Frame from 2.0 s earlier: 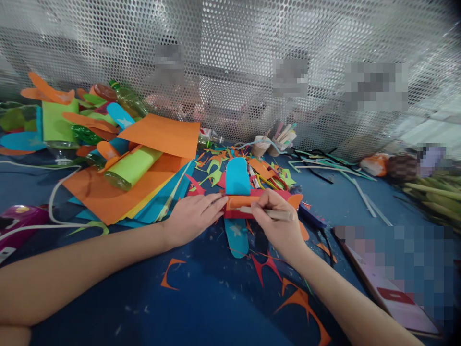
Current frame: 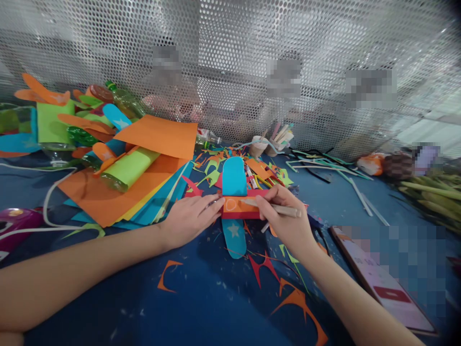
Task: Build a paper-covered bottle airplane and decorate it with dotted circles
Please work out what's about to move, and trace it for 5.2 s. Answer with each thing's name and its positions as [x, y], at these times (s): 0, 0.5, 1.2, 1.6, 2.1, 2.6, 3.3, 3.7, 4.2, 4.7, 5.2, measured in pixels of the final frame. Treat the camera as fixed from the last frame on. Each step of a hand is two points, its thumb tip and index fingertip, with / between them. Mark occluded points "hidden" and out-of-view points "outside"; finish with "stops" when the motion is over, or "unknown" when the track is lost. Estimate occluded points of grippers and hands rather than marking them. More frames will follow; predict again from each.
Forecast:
white marker pen: [271, 207] [272, 209] [277, 205] [300, 202] [288, 200] [282, 203] [288, 202] [288, 200] [299, 197] [292, 199] [290, 201]
right hand: [258, 197]/[266, 207] [259, 203]/[268, 208] [264, 196]/[273, 205] [285, 190]/[297, 204] [276, 192]/[285, 204] [270, 195]/[278, 204] [280, 193]/[288, 202] [276, 191]/[285, 203] [289, 188]/[297, 199] [282, 190]/[289, 201] [282, 194]/[289, 205]

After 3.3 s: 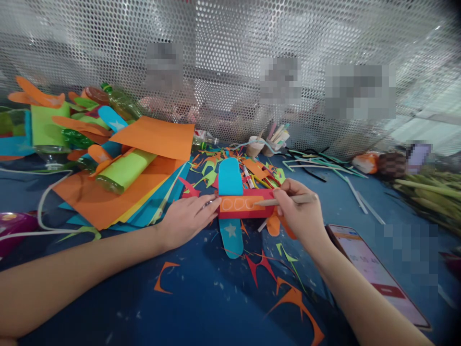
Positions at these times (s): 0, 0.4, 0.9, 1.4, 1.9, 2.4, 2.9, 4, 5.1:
white marker pen: [284, 201] [283, 200] [294, 196] [287, 198] [285, 201] [293, 197] [292, 196] [263, 212] [259, 212]
right hand: [276, 193]/[284, 202] [272, 190]/[281, 202] [284, 188]/[292, 198] [278, 189]/[284, 200] [277, 193]/[285, 204] [284, 189]/[291, 201] [285, 189]/[289, 200] [254, 203]/[267, 211] [251, 203]/[261, 212]

